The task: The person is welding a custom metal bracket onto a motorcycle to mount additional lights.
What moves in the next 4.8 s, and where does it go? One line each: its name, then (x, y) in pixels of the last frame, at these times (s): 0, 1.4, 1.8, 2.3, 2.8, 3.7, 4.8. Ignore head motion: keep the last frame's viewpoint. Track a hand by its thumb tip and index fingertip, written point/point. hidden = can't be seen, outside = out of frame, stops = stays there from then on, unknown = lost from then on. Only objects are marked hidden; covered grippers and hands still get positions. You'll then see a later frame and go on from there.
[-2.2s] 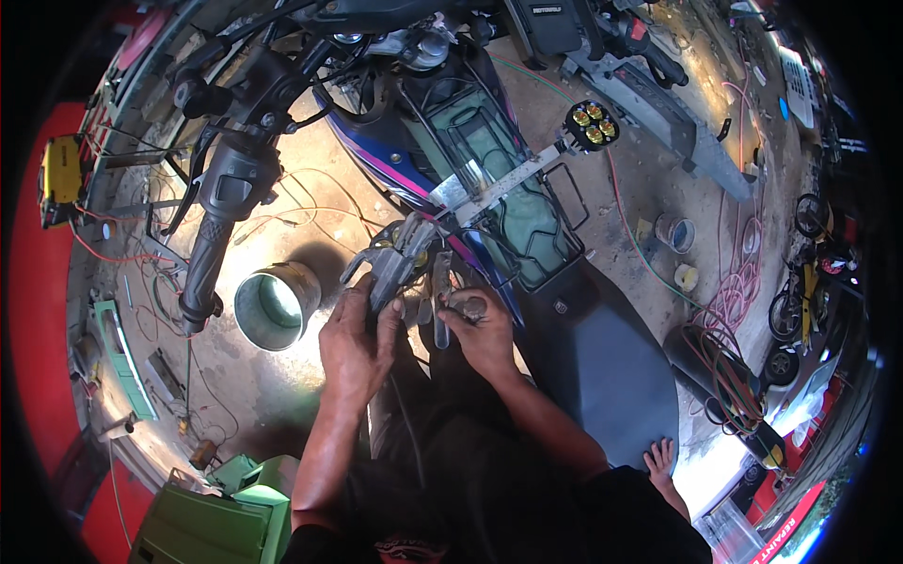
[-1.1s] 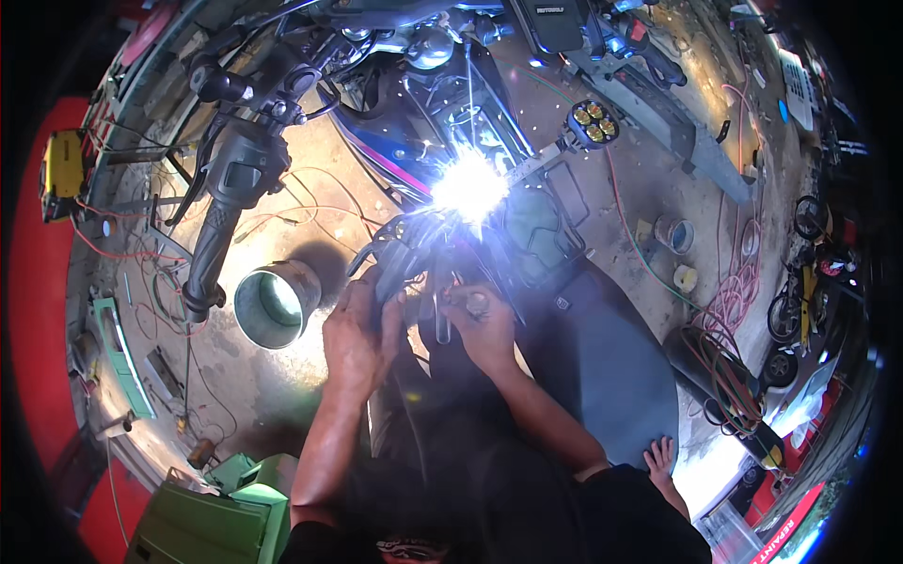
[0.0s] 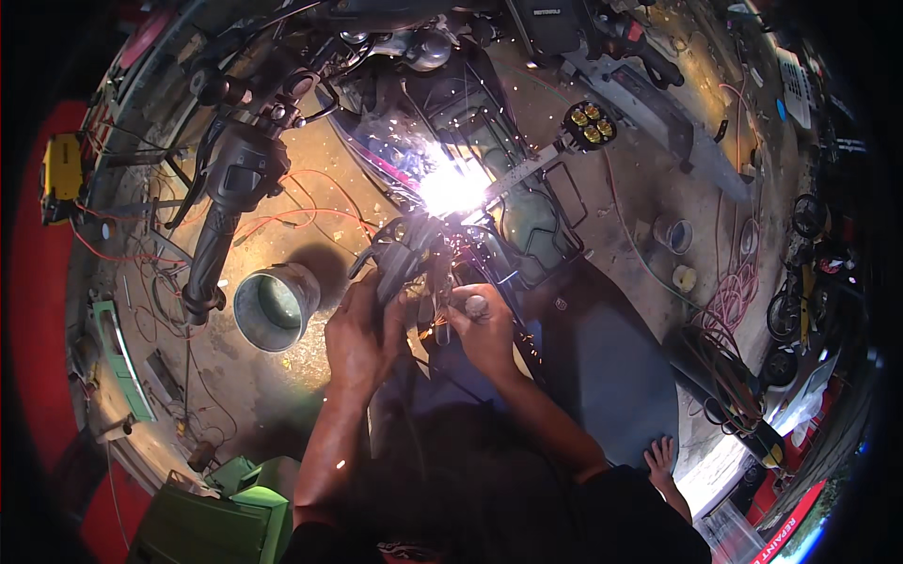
welding electrode holder with rod: (398, 261) (381, 259) (350, 273) (354, 275) (413, 228) (407, 219) (440, 204)
steel chisel: (464, 300) (478, 301) (519, 209) (486, 249) (526, 275) (572, 157) (600, 184)
left hand: (395, 295)/(374, 270) (386, 295)/(359, 267) (355, 308)/(330, 282) (363, 306)/(335, 284) (418, 267)/(388, 233) (413, 251)/(379, 224) (444, 245)/(413, 219)
right hand: (446, 300)/(458, 292) (471, 311)/(472, 295) (510, 231)/(516, 202) (493, 255)/(479, 242) (518, 282)/(526, 274) (557, 164)/(572, 142) (592, 189)/(612, 175)

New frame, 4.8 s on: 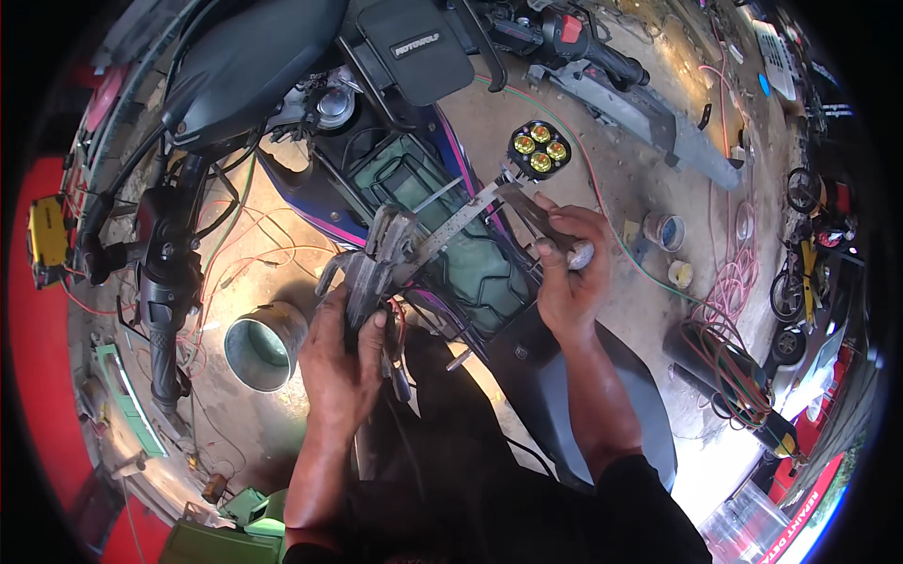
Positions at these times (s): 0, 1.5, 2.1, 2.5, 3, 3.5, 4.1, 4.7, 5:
welding electrode holder with rod: (371, 271) (391, 261) (391, 262) (388, 260) (394, 260) (380, 259) (314, 303) (311, 328) (307, 342)
steel chisel: (545, 227) (510, 249) (511, 253) (508, 247) (508, 248) (509, 248) (521, 206) (511, 211) (548, 231)
left hand: (378, 315)/(348, 288) (394, 299)/(364, 267) (391, 296)/(364, 268) (390, 299)/(360, 268) (392, 293)/(364, 268) (383, 300)/(361, 268) (325, 340)/(298, 320) (329, 362)/(297, 339) (330, 375)/(300, 350)
right hand: (536, 233)/(558, 216) (496, 257)/(503, 237) (496, 258)/(506, 235) (495, 255)/(502, 235) (498, 260)/(505, 241) (498, 255)/(505, 233) (501, 205)/(515, 181) (501, 216)/(514, 195) (542, 242)/(550, 224)

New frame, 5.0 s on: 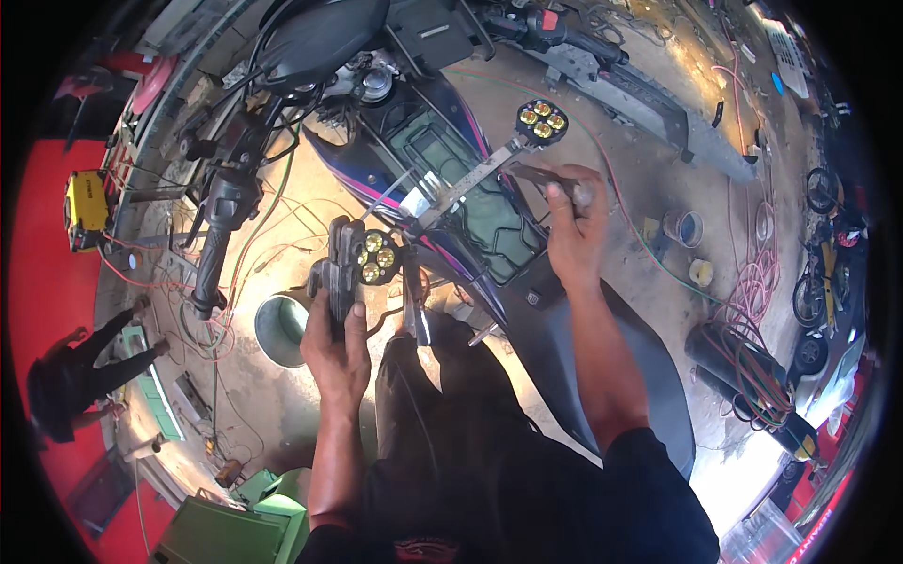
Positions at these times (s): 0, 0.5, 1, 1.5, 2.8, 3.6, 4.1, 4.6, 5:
welding electrode holder with rod: (339, 274) (357, 313) (300, 323) (308, 343) (326, 353) (342, 361) (348, 360) (352, 356) (389, 329)
steel chisel: (547, 179) (480, 323) (515, 277) (485, 223) (468, 232) (474, 245) (474, 239) (479, 245) (487, 230)
left hand: (356, 303)/(330, 284) (361, 335)/(337, 310) (318, 344)/(309, 329) (321, 363)/(319, 359) (344, 374)/(328, 356) (356, 377)/(336, 358) (360, 375)/(342, 357) (364, 373)/(347, 354) (391, 350)/(369, 332)
right hand: (544, 188)/(549, 174) (490, 311)/(487, 303) (537, 278)/(528, 256) (479, 219)/(488, 211) (457, 233)/(472, 216) (460, 248)/(476, 232) (459, 241)/(476, 225) (461, 246)/(481, 230) (475, 233)/(495, 217)

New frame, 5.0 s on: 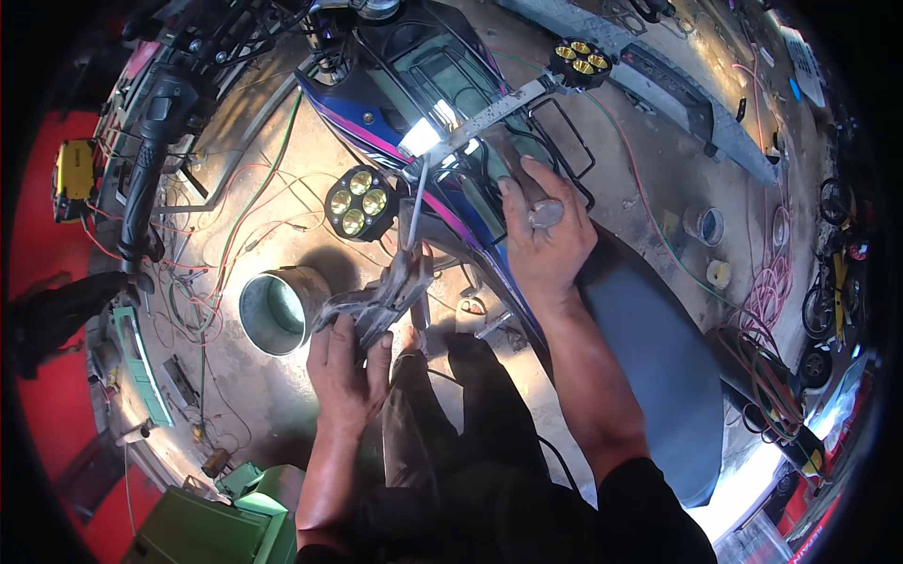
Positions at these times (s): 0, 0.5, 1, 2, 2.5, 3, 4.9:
welding electrode holder with rod: (381, 306) (416, 267) (413, 265) (408, 270) (414, 260) (417, 253) (374, 290)
steel chisel: (519, 175) (589, 172) (563, 99) (551, 94) (536, 101) (487, 134) (502, 188)
left hand: (382, 333)/(354, 307) (416, 302)/(389, 267) (413, 297)/(387, 264) (406, 299)/(377, 269) (413, 295)/(384, 259) (413, 287)/(386, 252) (383, 323)/(348, 297)
right hand: (503, 179)/(532, 158) (623, 192)/(611, 168) (676, 136)/(596, 75) (662, 122)/(570, 62) (661, 122)/(559, 61) (587, 120)/(479, 97) (471, 190)/(492, 170)

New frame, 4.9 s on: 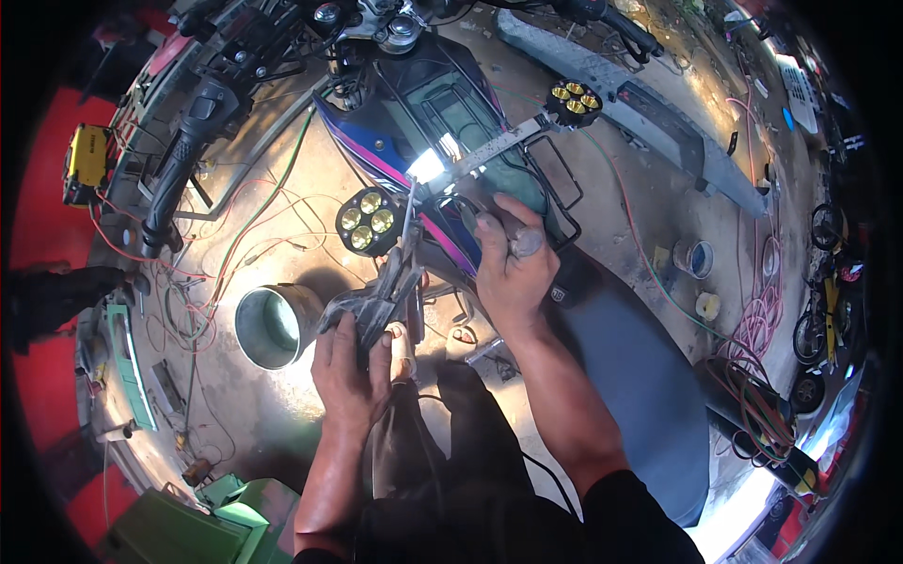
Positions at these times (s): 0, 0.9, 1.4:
welding electrode holder with rod: (375, 305) (368, 309) (349, 308)
steel chisel: (499, 217) (498, 224) (532, 228)
left hand: (382, 337)/(351, 309) (375, 335)/(346, 310) (363, 334)/(338, 312)
right hand: (471, 218)/(491, 201) (471, 223)/(497, 204) (528, 237)/(539, 216)

